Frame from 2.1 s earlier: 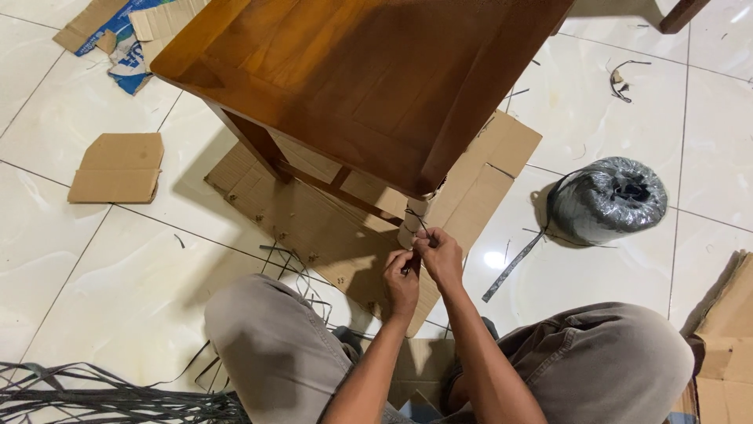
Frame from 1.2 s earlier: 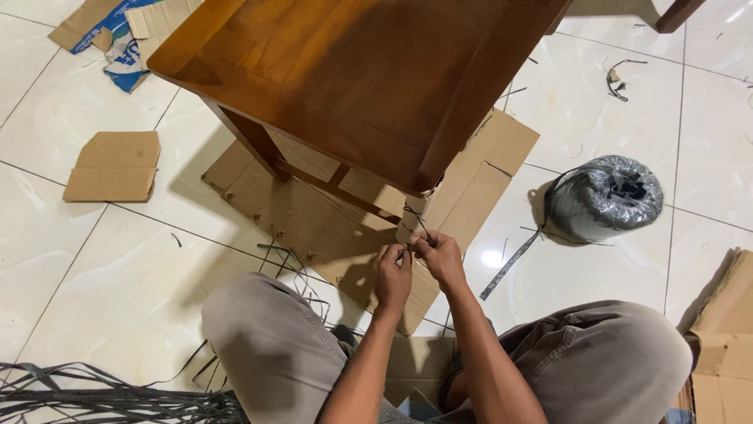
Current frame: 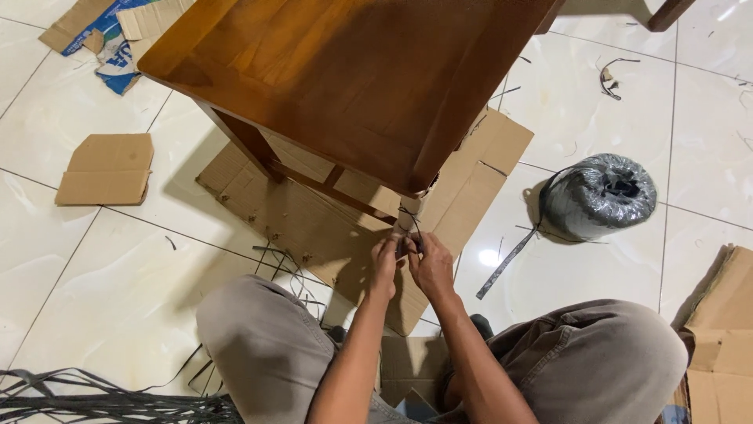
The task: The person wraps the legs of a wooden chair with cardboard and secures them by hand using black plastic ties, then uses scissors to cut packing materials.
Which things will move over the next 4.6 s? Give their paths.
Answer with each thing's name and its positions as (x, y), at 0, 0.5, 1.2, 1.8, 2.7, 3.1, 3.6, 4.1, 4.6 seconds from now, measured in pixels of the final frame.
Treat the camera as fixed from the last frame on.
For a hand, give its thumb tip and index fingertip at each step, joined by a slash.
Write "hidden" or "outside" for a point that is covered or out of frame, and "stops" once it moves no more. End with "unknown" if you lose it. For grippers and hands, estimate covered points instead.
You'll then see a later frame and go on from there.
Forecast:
left hand: (397, 233)/(402, 240) (410, 235)/(396, 238) (407, 234)/(401, 239) (404, 242)/(403, 240) (390, 227)/(393, 230) (392, 223)/(393, 225) (403, 235)/(402, 237) (408, 234)/(408, 238) (408, 235)/(408, 233)

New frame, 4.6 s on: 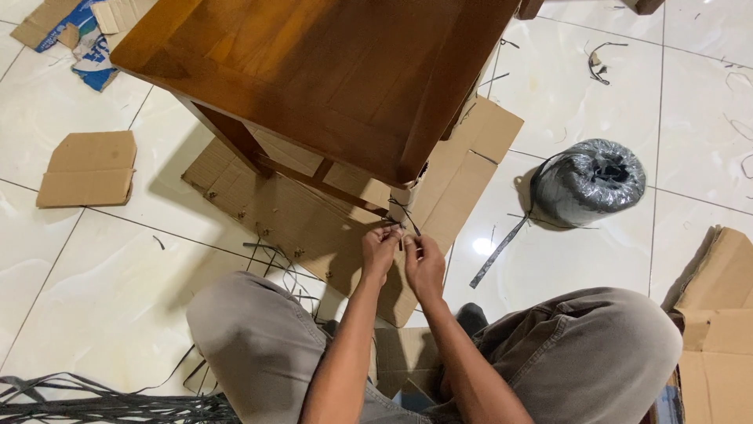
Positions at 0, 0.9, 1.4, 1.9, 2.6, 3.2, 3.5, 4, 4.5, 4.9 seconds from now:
black plastic tie: (399, 231) (401, 229) (431, 225) stops
black plastic tie: hidden hidden hidden hidden (326, 309) (353, 298) (367, 296) (380, 289) (374, 289) (370, 293)
left hand: (401, 231)/(401, 229) (398, 236)/(399, 232) (389, 265)/(389, 259) (361, 300)/(351, 295) (351, 316)/(343, 306) (353, 301)/(348, 295) (381, 303)/(380, 298) (387, 301)/(385, 302) (367, 286)/(368, 281) (356, 286)/(354, 284)
right hand: (407, 239)/(409, 244) (411, 228)/(409, 235) (400, 264)/(398, 272) (378, 295)/(382, 296) (377, 311)/(378, 311) (372, 294)/(369, 302) (361, 294)/(363, 292) (370, 276)/(372, 271) (371, 284)/(368, 272) (370, 285)/(369, 277)

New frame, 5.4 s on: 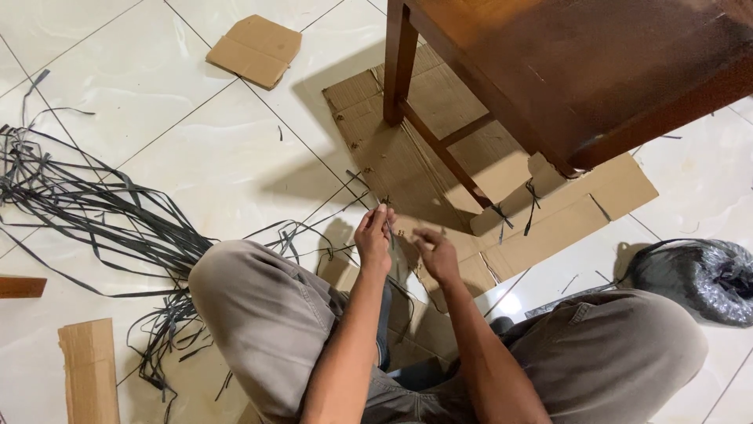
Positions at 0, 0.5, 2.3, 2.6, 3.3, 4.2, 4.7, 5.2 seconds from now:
black plastic tie: (393, 236) (429, 216) (466, 233) (469, 232) (461, 237) (470, 231) stops
left hand: (382, 207)/(384, 209) (429, 212)/(427, 214) (458, 217)/(458, 212) (458, 213)/(462, 212) (446, 240)/(444, 231) (456, 227)/(455, 227) (469, 235)/(468, 236) (466, 240)/(465, 239)
right hand: (414, 242)/(413, 233) (435, 218)/(432, 225) (496, 216)/(492, 211) (499, 216)/(494, 214) (495, 217)/(490, 211) (477, 242)/(474, 243) (470, 241)/(469, 243) (475, 243)/(475, 240)

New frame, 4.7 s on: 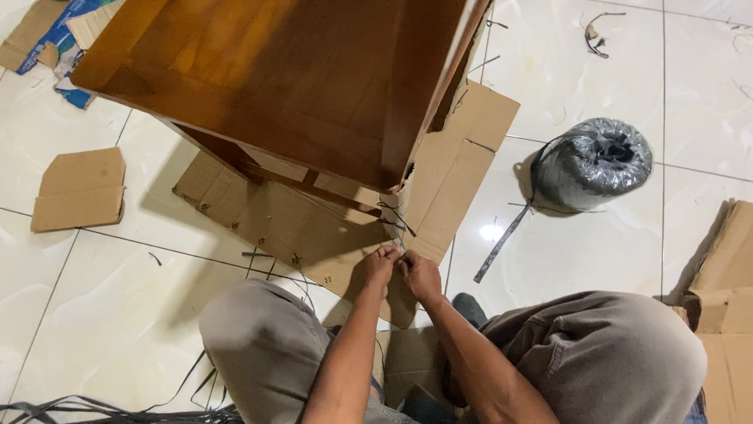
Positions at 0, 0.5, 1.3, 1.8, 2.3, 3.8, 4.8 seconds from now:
left hand: (400, 250)/(400, 250) (401, 251)/(400, 250) (391, 254)/(393, 247) (390, 244)/(390, 242) (391, 234)/(391, 236) (379, 246)/(379, 248) (375, 245)/(376, 250)
right hand: (402, 261)/(402, 263) (408, 260)/(406, 255) (399, 242)/(402, 239) (398, 249)/(402, 247) (399, 240)/(403, 244) (415, 239)/(419, 240) (422, 238)/(427, 236)

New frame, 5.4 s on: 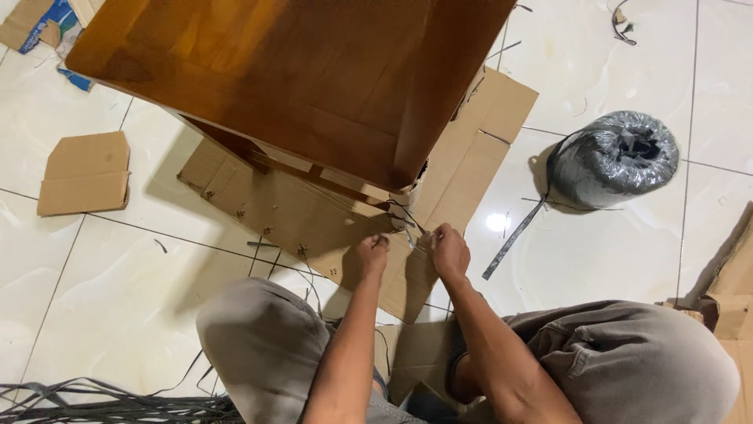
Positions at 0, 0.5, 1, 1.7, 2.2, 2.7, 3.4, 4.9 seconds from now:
left hand: (385, 240)/(387, 240) (406, 247)/(404, 244) (405, 245)/(406, 242) (399, 251)/(402, 247) (389, 239)/(391, 237) (400, 229)/(397, 237) (403, 229)/(398, 234) (394, 232)/(395, 235)
right hand: (433, 236)/(437, 236) (405, 258)/(407, 259) (409, 235)/(411, 233) (410, 245)/(407, 234) (411, 244)/(410, 236) (414, 248)/(416, 238) (410, 238)/(414, 235) (420, 236)/(420, 233)

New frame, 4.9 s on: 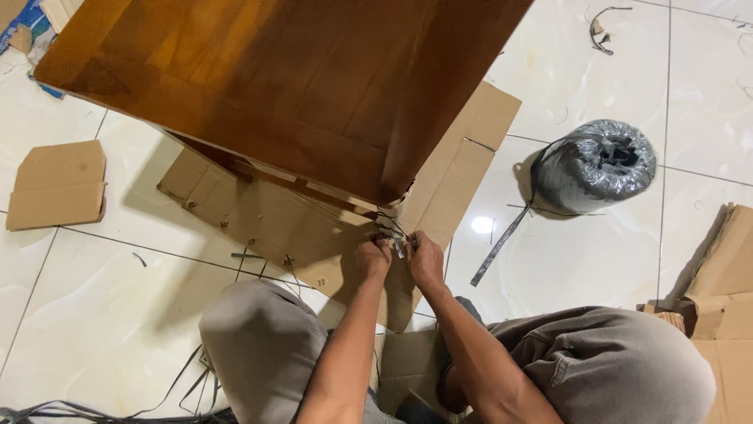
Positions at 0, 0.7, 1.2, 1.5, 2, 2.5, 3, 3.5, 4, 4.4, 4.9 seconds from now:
wooden chair: (292, 82) (292, 82) (292, 82) (307, 55) (349, 25) (372, 22) (392, 54) (382, 81) (367, 76) stops
black plastic tie: (398, 243) (396, 241) (467, 195) stops
left hand: (381, 241)/(383, 243) (363, 231)/(356, 236) (277, 157)/(281, 157) (241, 136)/(238, 139) (208, 125)/(171, 132) (230, 143)/(241, 160) (284, 203)/(253, 175) (307, 226)/(263, 215) (343, 237)/(296, 240) (354, 267)/(342, 260) (341, 308)/(335, 302)
right hand: (407, 245)/(408, 242) (421, 235)/(422, 234) (391, 198)/(446, 120) (380, 146)/(431, 100) (468, 105)/(477, 59) (498, 97)/(510, 52) (535, 77)/(556, 51) (549, 85)/(563, 69) (514, 172)/(511, 166) (390, 252)/(389, 254) (345, 294)/(344, 288)

